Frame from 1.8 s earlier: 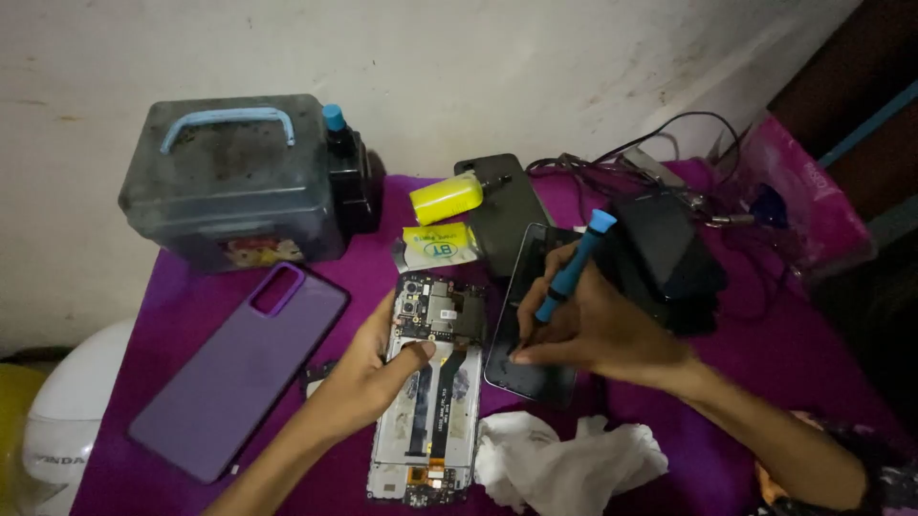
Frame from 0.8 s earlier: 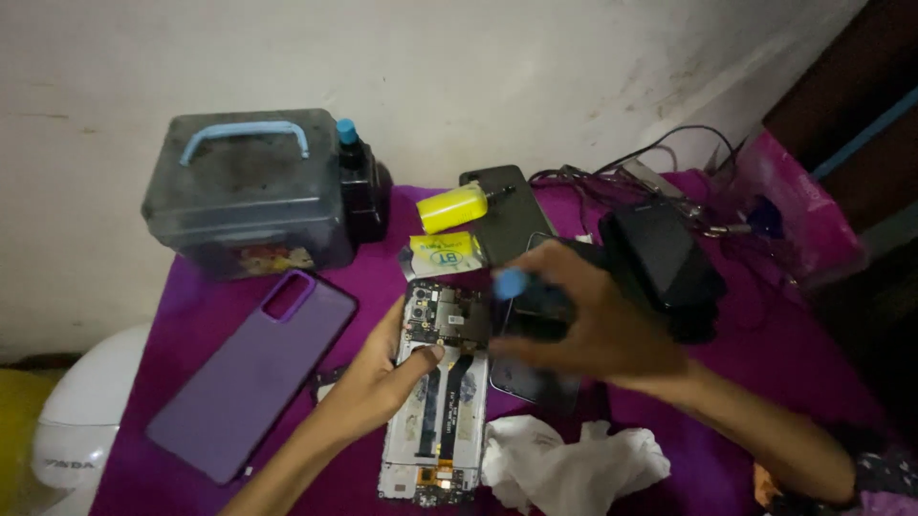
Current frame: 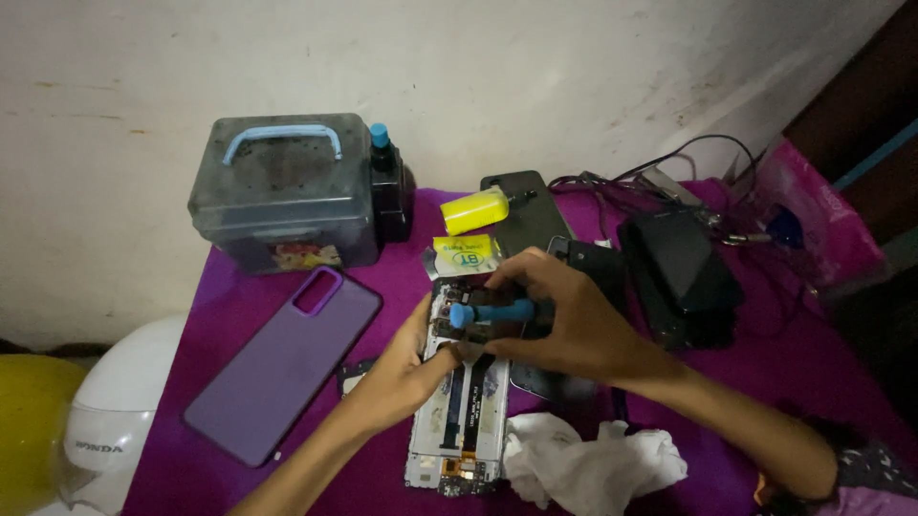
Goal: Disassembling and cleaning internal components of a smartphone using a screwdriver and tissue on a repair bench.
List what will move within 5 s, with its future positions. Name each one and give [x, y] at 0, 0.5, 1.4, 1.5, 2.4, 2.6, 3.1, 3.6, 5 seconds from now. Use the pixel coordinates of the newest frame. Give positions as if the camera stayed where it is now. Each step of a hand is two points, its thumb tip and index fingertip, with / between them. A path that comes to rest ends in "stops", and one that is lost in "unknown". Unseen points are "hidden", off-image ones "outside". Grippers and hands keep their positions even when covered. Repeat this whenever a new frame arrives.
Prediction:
opened smartphone chassis: [459, 388] [460, 387] [439, 376] [437, 377] [429, 377] [426, 374] [398, 350] [400, 359] [378, 382]
blue screwdriver: [496, 312] [525, 290] [576, 251] [549, 288] [505, 333] [501, 337] [486, 306] [467, 398] [466, 381]
phone motherboard: [469, 314] [475, 307] [524, 251] [518, 273] [504, 300] [500, 304] [487, 305] stops
left hand: [477, 343]/[479, 287] [472, 340]/[477, 288] [447, 333]/[459, 277] [446, 337]/[459, 279] [435, 346]/[454, 284] [436, 339]/[450, 279] [393, 294]/[405, 258] [398, 300]/[410, 273] [409, 292]/[423, 278]
right hand: [489, 349]/[489, 290] [495, 314]/[499, 290] [547, 269]/[553, 256] [547, 277]/[538, 280] [502, 308]/[510, 320] [502, 316]/[504, 323] [516, 323]/[505, 302] [461, 429]/[420, 393] [641, 258]/[612, 227]

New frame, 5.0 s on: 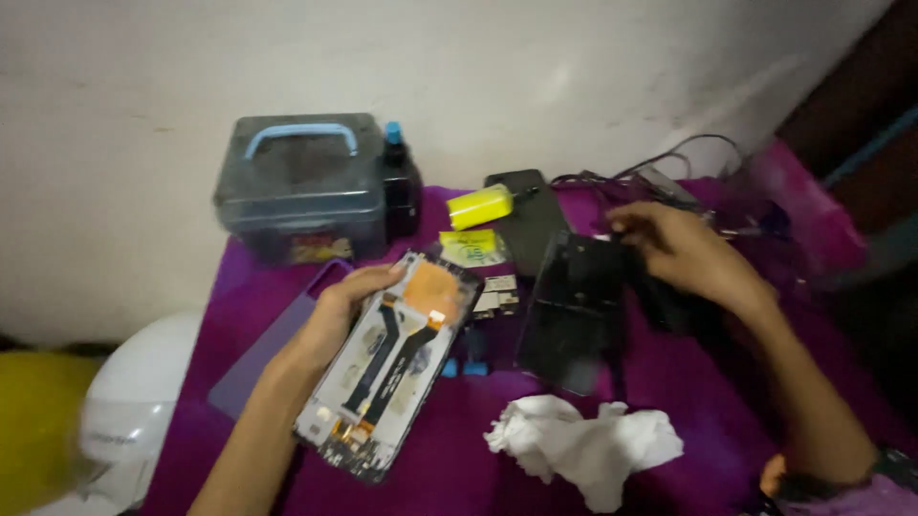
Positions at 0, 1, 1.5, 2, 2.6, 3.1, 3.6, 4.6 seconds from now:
opened smartphone chassis: [390, 367] [404, 379] [410, 372] [419, 372] [414, 382] [411, 390] [413, 387] [418, 400]
toothbrush with dark blue handle: [615, 341] [623, 324] [641, 283] [596, 306] [572, 328] [585, 327] [576, 330] [548, 330]
left hand: [417, 281]/[429, 270] [439, 321]/[452, 297] [453, 333]/[458, 307] [461, 338]/[464, 304] [465, 382]/[461, 324] [471, 391]/[467, 337] [471, 385]/[465, 323] [475, 396]/[475, 337]
right hand: [634, 247]/[606, 219] [606, 268]/[610, 240] [623, 245]/[631, 232] [552, 309]/[516, 299] [546, 319]/[516, 329] [558, 315]/[526, 325] [544, 313]/[517, 313] [554, 310]/[523, 314]

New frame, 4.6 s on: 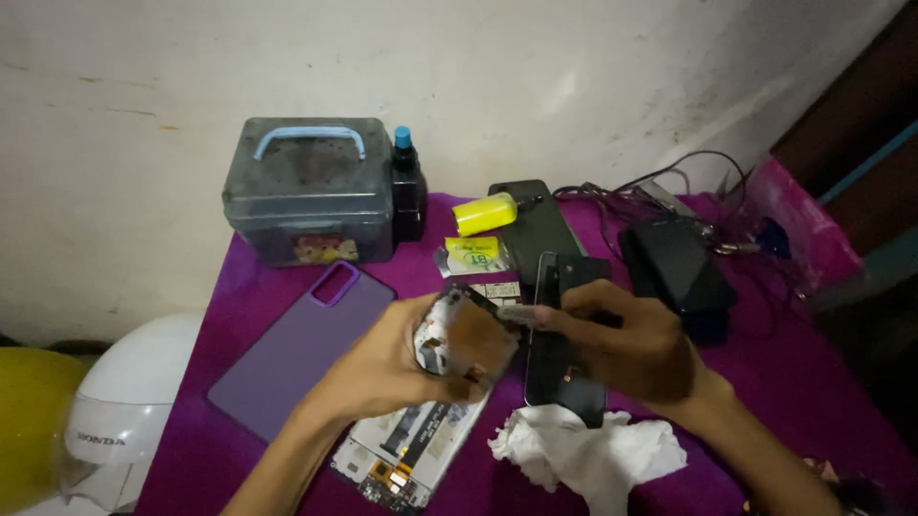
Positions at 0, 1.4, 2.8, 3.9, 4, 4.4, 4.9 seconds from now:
opened smartphone chassis: [426, 401] [426, 405] [444, 425] [445, 424] [445, 430] [436, 436] [437, 445]
toothbrush with dark blue handle: [595, 321] [577, 315] [574, 335] [587, 343] [575, 337] [578, 342] [578, 350]
left hand: [484, 400]/[485, 340] [480, 402]/[490, 348] [500, 416]/[519, 358] [508, 424]/[516, 369] [503, 432]/[523, 369] [495, 440]/[511, 381] [494, 455]/[506, 401]
right hand: [567, 317]/[534, 319] [561, 307]/[526, 301] [529, 339]/[504, 319] [558, 356]/[530, 332] [537, 341]/[515, 324] [544, 349]/[515, 340] [556, 355]/[517, 348]

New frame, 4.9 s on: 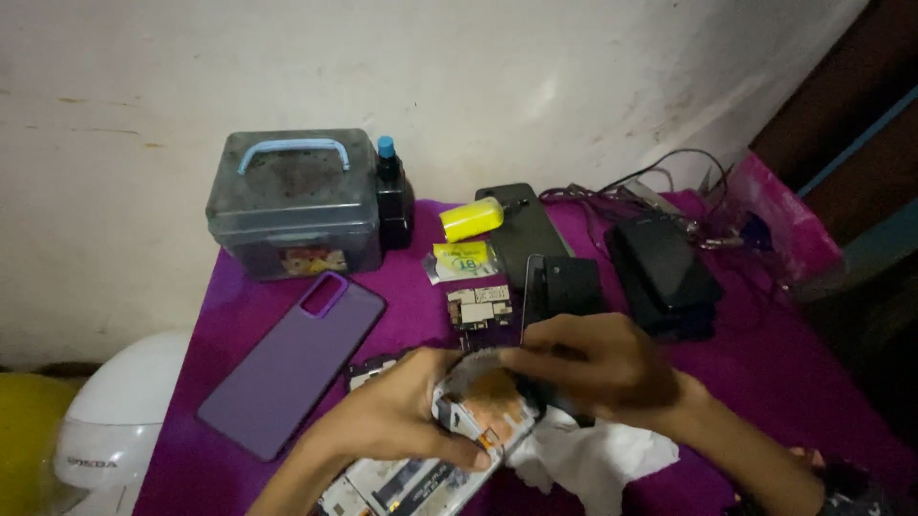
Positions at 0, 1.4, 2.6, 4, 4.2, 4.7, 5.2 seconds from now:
opened smartphone chassis: [430, 456] [441, 446] [436, 450] [439, 454] [443, 453] [445, 443] [448, 416]
toothbrush with dark blue handle: [567, 354] [575, 354] [562, 368] [562, 370] [571, 370] [572, 372] [583, 354]
left hand: [487, 463]/[498, 408] [501, 451]/[504, 405] [495, 452]/[505, 403] [509, 455]/[520, 413] [508, 449]/[520, 406] [508, 439]/[517, 382] [508, 409]/[516, 353]
right hand: [546, 360]/[507, 354] [533, 372]/[533, 355] [532, 375]/[500, 363] [526, 391]/[494, 374] [531, 383]/[499, 370] [539, 384]/[504, 370] [547, 371]/[524, 350]

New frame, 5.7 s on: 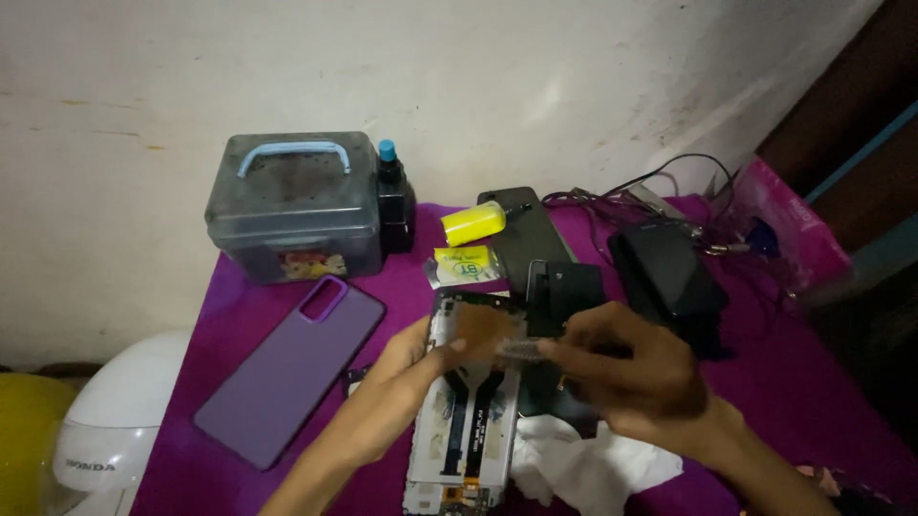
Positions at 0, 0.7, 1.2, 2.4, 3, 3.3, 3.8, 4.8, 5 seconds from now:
opened smartphone chassis: [466, 407] [462, 403] [464, 404] [466, 410] [473, 420] [479, 422] [473, 422] [460, 405] [461, 408]
toothbrush with dark blue handle: [608, 351] [614, 352] [593, 347] [584, 362] [587, 354] [578, 359] [585, 349] [620, 347] [620, 354]
left hand: [466, 339]/[497, 325] [492, 382]/[495, 322] [494, 384]/[500, 335] [492, 390]/[500, 350] [509, 404]/[521, 345] [513, 407]/[510, 361] [510, 407]/[518, 343] [491, 384]/[505, 336] [494, 386]/[502, 340]
right hand: [559, 361]/[572, 354] [568, 360]/[546, 346] [538, 350]/[548, 347] [535, 376]/[542, 362] [549, 379]/[526, 350] [525, 368]/[530, 362] [553, 356]/[524, 337] [563, 356]/[576, 359] [596, 367]/[550, 347]

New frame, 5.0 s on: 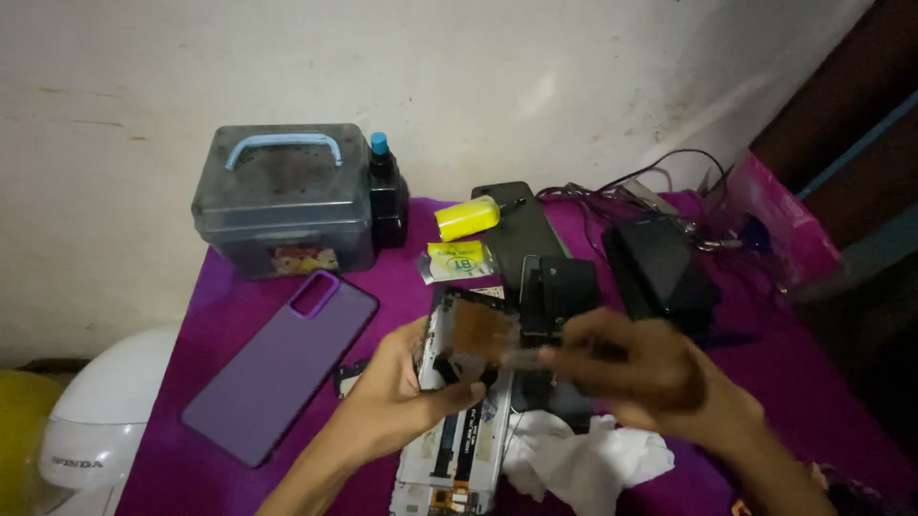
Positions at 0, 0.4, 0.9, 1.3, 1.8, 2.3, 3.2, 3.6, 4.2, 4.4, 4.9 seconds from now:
opened smartphone chassis: [458, 406] [463, 410] [459, 408] [456, 413] [458, 415] [461, 420] [462, 428] [458, 424] [463, 424] [466, 432] [471, 435]
toothbrush with dark blue handle: [617, 351] [603, 334] [622, 334] [630, 326] [617, 334] [614, 334] [609, 339] [604, 360] [599, 330] stops
left hand: [491, 383]/[499, 337] [495, 391]/[499, 354] [493, 395]/[502, 355] [490, 394]/[500, 355] [496, 398]/[497, 353] [497, 402]/[500, 354] [494, 417]/[500, 370] [494, 411]/[498, 364] [491, 413]/[497, 368] [496, 419]/[504, 369] [501, 419]/[506, 360]
right hand: [592, 364]/[547, 344] [562, 349]/[558, 323] [584, 345]/[554, 328] [602, 321]/[565, 314] [585, 341]/[550, 321] [580, 345]/[550, 320] [560, 341]/[554, 330] [571, 369]/[536, 362] [561, 334]/[536, 319] [560, 337]/[536, 320] [548, 339]/[559, 327]

